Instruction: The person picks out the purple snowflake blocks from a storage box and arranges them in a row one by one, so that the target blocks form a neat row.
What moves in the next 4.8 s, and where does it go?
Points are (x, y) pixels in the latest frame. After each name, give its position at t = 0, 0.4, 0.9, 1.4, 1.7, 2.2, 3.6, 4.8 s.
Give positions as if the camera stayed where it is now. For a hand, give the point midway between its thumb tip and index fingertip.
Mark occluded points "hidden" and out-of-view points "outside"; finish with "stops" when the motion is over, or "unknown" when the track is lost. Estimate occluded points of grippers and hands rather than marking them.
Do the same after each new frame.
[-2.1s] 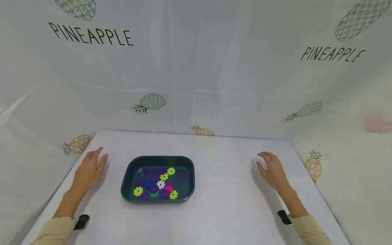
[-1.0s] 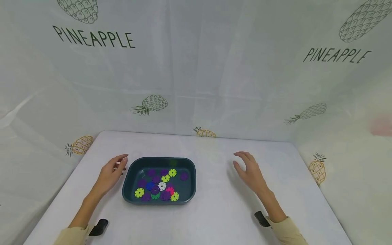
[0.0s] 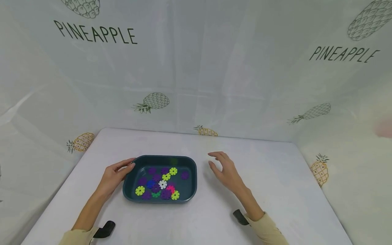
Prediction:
purple snowflake block: (185, 175) (185, 175) (185, 175) hidden hidden hidden (184, 162) (203, 156)
right hand: (209, 160) (195, 163) (183, 170) (181, 175) (182, 175) (179, 178) (185, 163) (205, 155)

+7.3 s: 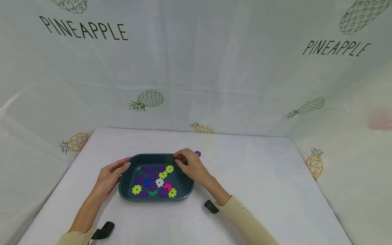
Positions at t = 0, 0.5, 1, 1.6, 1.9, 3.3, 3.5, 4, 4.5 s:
purple snowflake block: (163, 193) (163, 193) (163, 193) (162, 192) (163, 189) (186, 153) (192, 151) (202, 151) (205, 155)
right hand: (175, 161) (165, 173) (160, 186) (160, 193) (160, 189) (187, 153) (194, 151) (204, 150) (207, 154)

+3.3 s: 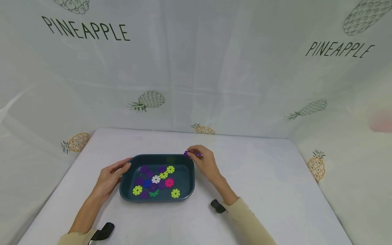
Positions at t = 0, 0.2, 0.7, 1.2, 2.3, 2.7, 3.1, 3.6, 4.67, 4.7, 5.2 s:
purple snowflake block: (187, 154) (193, 152) (203, 152) (206, 156) hidden hidden (207, 156) stops
right hand: (188, 154) (195, 152) (205, 151) (208, 155) (203, 152) (194, 152) (180, 158) (170, 169) (166, 183) (166, 183) (167, 186)

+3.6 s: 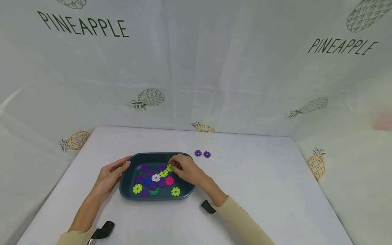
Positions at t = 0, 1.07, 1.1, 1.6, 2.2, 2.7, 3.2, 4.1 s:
purple snowflake block: (162, 183) (162, 183) (162, 183) (162, 183) (162, 183) (165, 180) (173, 174) (182, 162)
right hand: (170, 168) (167, 181) (166, 182) (167, 185) (167, 184) (168, 182) (171, 177) (182, 164)

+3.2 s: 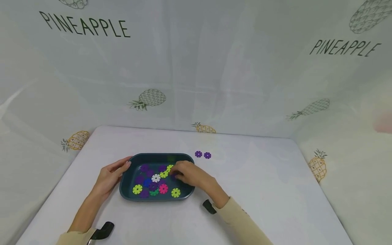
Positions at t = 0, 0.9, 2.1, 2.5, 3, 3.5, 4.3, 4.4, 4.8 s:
purple snowflake block: (173, 175) (182, 163) (213, 150) (217, 153) stops
right hand: (172, 178) (183, 165) (214, 149) (217, 153) (218, 155) (213, 153) (190, 156) (187, 157) (174, 166)

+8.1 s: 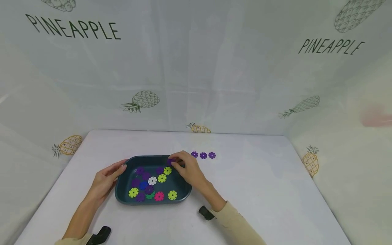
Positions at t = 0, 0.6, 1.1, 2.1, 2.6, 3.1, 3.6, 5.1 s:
purple snowflake block: (171, 161) (192, 153) (209, 151) (221, 155) stops
right hand: (170, 163) (193, 153) (211, 151) (223, 155) (223, 154) (212, 153) (197, 151) (157, 169)

